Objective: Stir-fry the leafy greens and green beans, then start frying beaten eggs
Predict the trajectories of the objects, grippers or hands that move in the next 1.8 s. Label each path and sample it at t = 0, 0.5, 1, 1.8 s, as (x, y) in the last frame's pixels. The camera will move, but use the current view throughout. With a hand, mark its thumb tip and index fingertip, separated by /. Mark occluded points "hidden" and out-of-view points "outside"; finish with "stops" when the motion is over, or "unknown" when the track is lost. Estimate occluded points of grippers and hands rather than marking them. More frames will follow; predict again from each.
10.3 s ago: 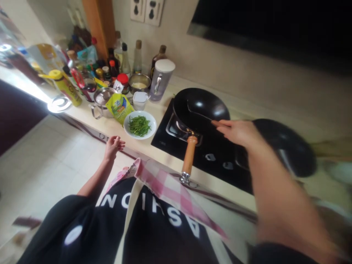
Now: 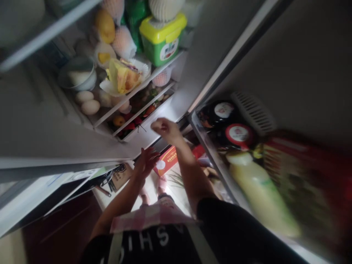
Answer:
pale egg: (156, 126) (147, 168) (141, 169) (142, 171)
left hand: (145, 147)/(152, 149) (148, 159)/(148, 160) (144, 163)/(144, 158) (146, 159)/(147, 160)
right hand: (154, 127)/(155, 123) (160, 103)/(160, 101) (152, 106)/(154, 104) (163, 106)/(164, 97)

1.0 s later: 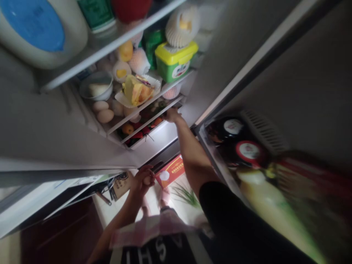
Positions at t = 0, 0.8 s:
right hand: (160, 117)/(162, 114) (172, 117)/(173, 109)

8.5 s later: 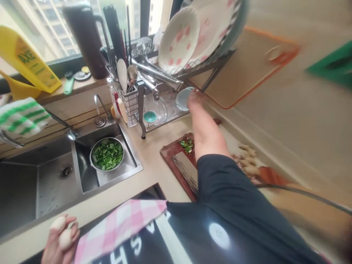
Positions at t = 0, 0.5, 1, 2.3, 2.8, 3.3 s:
pale egg: hidden hidden (85, 190) (144, 152) hidden hidden
pale egg: hidden hidden (85, 177) (148, 151) (155, 150) (153, 150)
small pale blue bowl: (185, 99) (186, 97) hidden (150, 162) stops
right hand: (194, 94)/(196, 95) (196, 85)/(198, 90) unknown

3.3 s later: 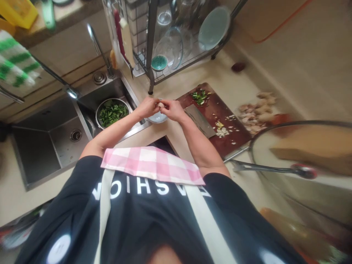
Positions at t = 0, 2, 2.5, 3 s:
pale egg: (161, 106) (118, 139) (43, 223) hidden
left hand: (158, 108)/(160, 106) (119, 144)/(120, 139) (42, 222)/(46, 218) (17, 212)/(32, 205)
right hand: (160, 109)/(157, 106) (120, 145)/(115, 137) (74, 173)/(70, 164) (66, 180)/(70, 169)

